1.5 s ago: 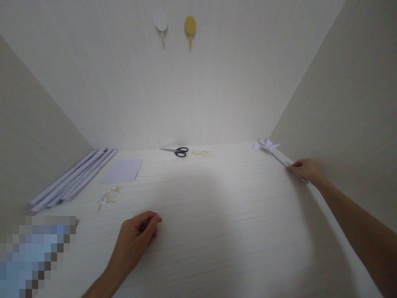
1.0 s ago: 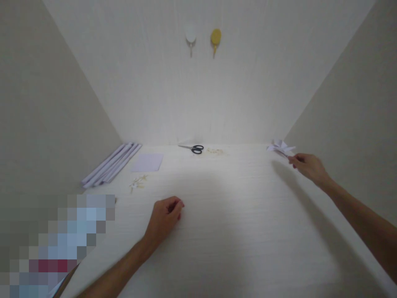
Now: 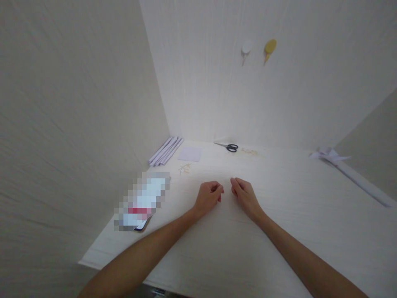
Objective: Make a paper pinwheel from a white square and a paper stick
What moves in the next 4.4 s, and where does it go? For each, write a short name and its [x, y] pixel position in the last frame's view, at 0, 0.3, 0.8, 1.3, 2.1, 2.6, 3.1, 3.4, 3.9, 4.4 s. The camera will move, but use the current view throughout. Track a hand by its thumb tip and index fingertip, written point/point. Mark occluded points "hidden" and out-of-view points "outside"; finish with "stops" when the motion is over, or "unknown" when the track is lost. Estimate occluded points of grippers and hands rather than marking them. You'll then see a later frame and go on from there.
white square paper sheet: [190, 154] [190, 154] [195, 154] [197, 153] [197, 152] [197, 152] [195, 152] [194, 152] [213, 138] [233, 182]
left hand: [221, 187]/[223, 193] [219, 181]/[220, 187] [199, 154]/[196, 153] [202, 157]/[194, 155] [201, 157]/[193, 154] [199, 156]/[193, 154] unknown
right hand: [231, 178]/[235, 193] [230, 179]/[235, 193] [229, 181]/[234, 195] [229, 181]/[233, 195] [228, 182]/[232, 195] [227, 182]/[233, 195] [228, 183]/[233, 195] [228, 183]/[233, 195] [235, 177]/[233, 192] [245, 173]/[240, 182]

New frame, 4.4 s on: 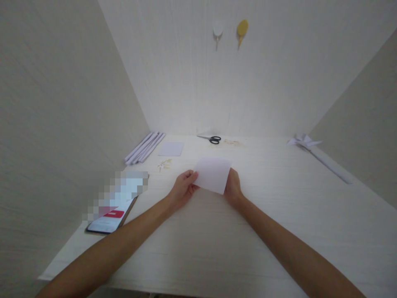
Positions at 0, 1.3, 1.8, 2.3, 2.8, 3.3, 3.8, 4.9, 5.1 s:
white square paper sheet: [213, 175] [217, 184] [211, 192] [214, 203] [215, 203] [218, 186] [220, 181] [218, 174] [220, 173]
left hand: [200, 173]/[197, 177] [203, 180]/[197, 185] [202, 178]/[194, 188] [209, 186]/[197, 193] [210, 188]/[212, 184] [199, 173]/[205, 165] [204, 182]/[206, 172] [202, 176]/[205, 179] [201, 175]/[203, 175]
right hand: [223, 165]/[219, 173] [229, 194]/[221, 196] [228, 196]/[219, 193] [222, 201]/[219, 200] [222, 201]/[219, 199] [232, 189]/[226, 186] [236, 186]/[229, 182] [231, 179]/[229, 182] [232, 178]/[230, 180]

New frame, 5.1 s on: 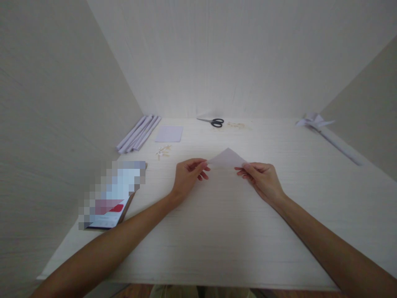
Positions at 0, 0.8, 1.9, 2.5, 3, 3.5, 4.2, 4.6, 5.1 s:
white square paper sheet: [228, 160] [223, 158] [216, 160] [214, 159] [228, 168] [226, 171] [226, 182] [226, 186] [224, 202]
left hand: [207, 162]/[208, 163] [207, 163]/[207, 166] [208, 165]/[209, 168] [207, 164]/[204, 170] [218, 173]/[215, 180] [228, 185]/[214, 172] [231, 194]/[225, 187] [232, 199]/[224, 192] [229, 192]/[238, 193]
right hand: [242, 164]/[239, 167] [242, 165]/[245, 165] [238, 167]/[240, 167] [237, 168]/[242, 165] [226, 178]/[227, 176] [231, 174]/[233, 172] [239, 168]/[239, 166] [239, 168]/[239, 168] [231, 176]/[230, 177]

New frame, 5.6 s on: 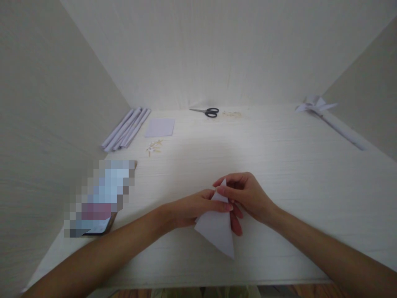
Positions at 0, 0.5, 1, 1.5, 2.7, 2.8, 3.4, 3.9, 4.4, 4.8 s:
white square paper sheet: [218, 223] [219, 223] [219, 225] [219, 225] [219, 223] [219, 222] [224, 223] [209, 187] [211, 179] [218, 167]
left hand: [236, 207]/[242, 216] [238, 204]/[236, 218] [238, 206]/[236, 219] [239, 209]/[238, 222] [236, 203]/[237, 214] [236, 203]/[238, 214] [232, 189]/[240, 216] [204, 164]/[215, 163] [197, 158]/[207, 155] [195, 156]/[202, 156]
right hand: [216, 188]/[214, 189] [220, 182]/[221, 185] [220, 183]/[222, 187] [221, 184]/[226, 190] [221, 181]/[226, 189] [221, 182]/[226, 190] [222, 181]/[230, 189] [214, 187]/[221, 181] [217, 182]/[217, 182] [232, 161]/[234, 158]

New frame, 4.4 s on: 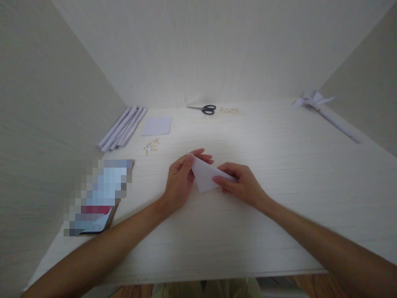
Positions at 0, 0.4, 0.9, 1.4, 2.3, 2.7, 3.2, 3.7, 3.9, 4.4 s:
white square paper sheet: [208, 175] [215, 163] [216, 164] [214, 164] [214, 164] [215, 164] [213, 164] [213, 165] [210, 164] [206, 162]
left hand: [193, 154]/[203, 151] [191, 153]/[199, 152] [190, 152]/[198, 151] [191, 152]/[197, 151] [190, 153]/[197, 151] [190, 152]/[198, 151] [189, 151]/[197, 150] [190, 151]/[197, 152] [187, 150]/[194, 151] [186, 150]/[192, 152]
right hand: [214, 178]/[214, 178] [229, 156]/[230, 154] [239, 150]/[238, 145] [239, 150]/[238, 147] [240, 150]/[241, 148] [240, 150]/[240, 149] [236, 151]/[235, 150] [234, 153]/[235, 148] [236, 152]/[236, 146] [239, 151]/[233, 149]

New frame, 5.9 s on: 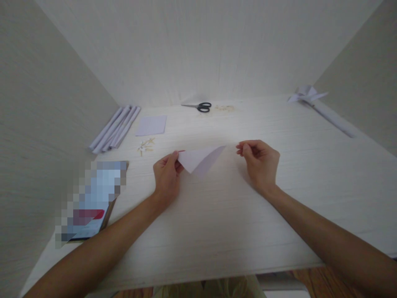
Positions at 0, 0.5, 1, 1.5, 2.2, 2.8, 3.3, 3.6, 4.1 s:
white square paper sheet: [198, 159] [201, 162] [202, 164] [204, 164] [209, 162] stops
right hand: [243, 145]/[237, 145] [232, 151]/[227, 149] [222, 156]/[220, 152] [223, 156]/[224, 150] [231, 151]/[232, 147] [232, 147]/[229, 153] [232, 146]/[228, 149] stops

